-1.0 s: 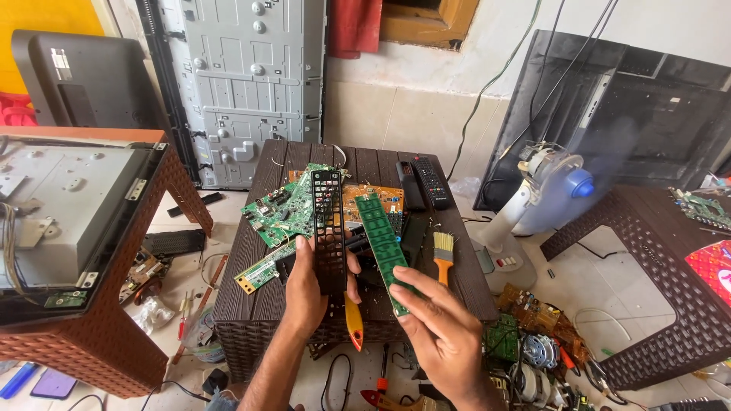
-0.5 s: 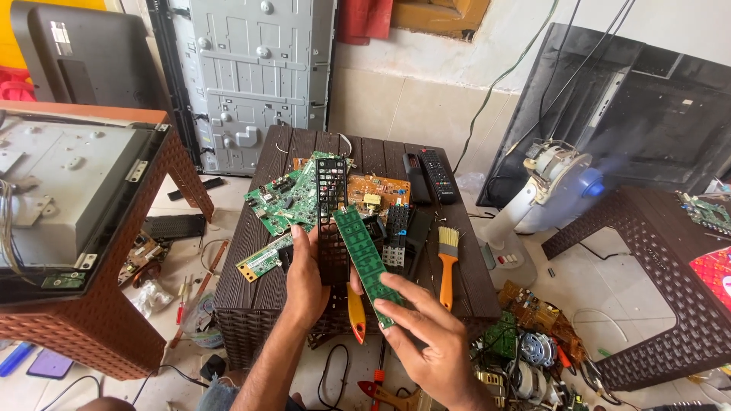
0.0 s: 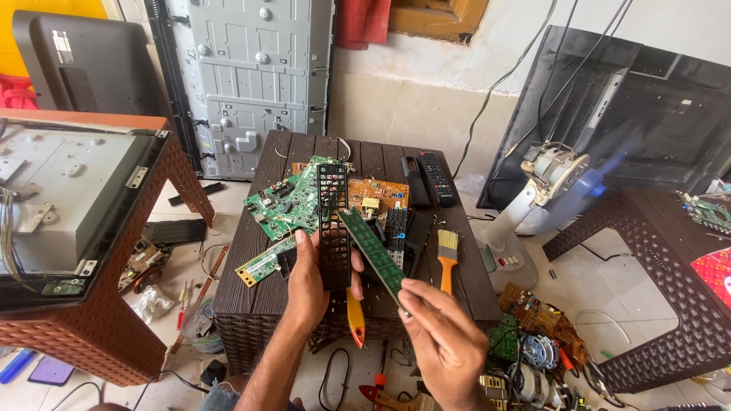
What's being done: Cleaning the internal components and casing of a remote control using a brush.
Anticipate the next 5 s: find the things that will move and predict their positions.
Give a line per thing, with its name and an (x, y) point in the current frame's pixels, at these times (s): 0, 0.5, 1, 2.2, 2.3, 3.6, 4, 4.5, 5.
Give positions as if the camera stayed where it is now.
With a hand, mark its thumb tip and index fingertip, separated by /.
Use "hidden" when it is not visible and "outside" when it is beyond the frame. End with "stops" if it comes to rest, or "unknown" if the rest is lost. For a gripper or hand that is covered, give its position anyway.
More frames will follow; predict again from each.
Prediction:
long green and brown remote circuit board: (376, 258) (370, 225) (369, 214) (341, 224) (342, 225) (347, 231) (347, 233) (350, 233) (354, 233)
left hand: (297, 235)/(350, 235) (298, 235)/(352, 232) (301, 235)/(354, 240) (314, 238)/(351, 239) (316, 239)/(339, 222) (342, 248)/(360, 237) (334, 242)/(361, 230) (316, 234)/(362, 239) (303, 233)/(353, 224)
right hand: (401, 315)/(405, 295) (394, 284)/(397, 265) (390, 273)/(394, 252) (346, 287)/(341, 267) (344, 287)/(344, 263) (368, 264)/(367, 248) (351, 242)/(348, 234) (356, 238)/(360, 219) (348, 253)/(362, 223)

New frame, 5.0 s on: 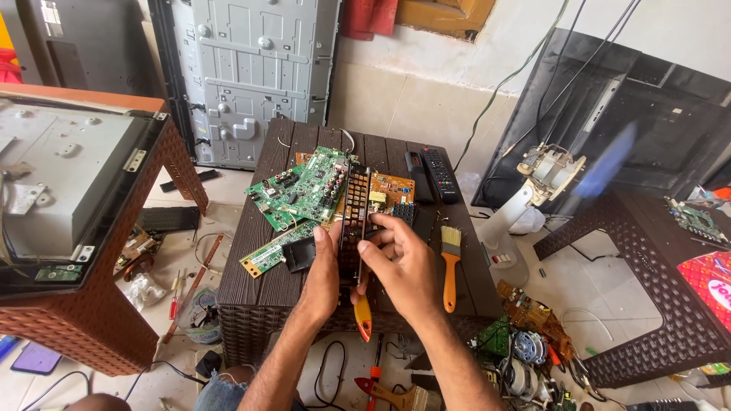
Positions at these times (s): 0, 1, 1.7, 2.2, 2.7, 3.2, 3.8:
black perforated remote front casing: (353, 224) (352, 224) (438, 267) stops
long green and brown remote circuit board: (365, 228) (468, 347) (447, 377) (436, 377) (452, 381) (457, 381) (448, 377)
black remote back casing: (300, 253) (300, 253) (300, 253) (361, 242) (391, 244) (362, 287) (329, 263)
left hand: (315, 227)/(362, 219) (360, 236)/(371, 239) (441, 248)/(422, 247) (355, 259)/(351, 220) (392, 263)/(378, 227) (356, 267)/(348, 270) (306, 233)/(348, 240)
right hand: (360, 248)/(373, 219) (476, 368)/(468, 347) (455, 406)/(445, 386) (445, 406)/(434, 384) (461, 403)/(449, 381) (466, 402)/(453, 381) (453, 402)/(443, 382)

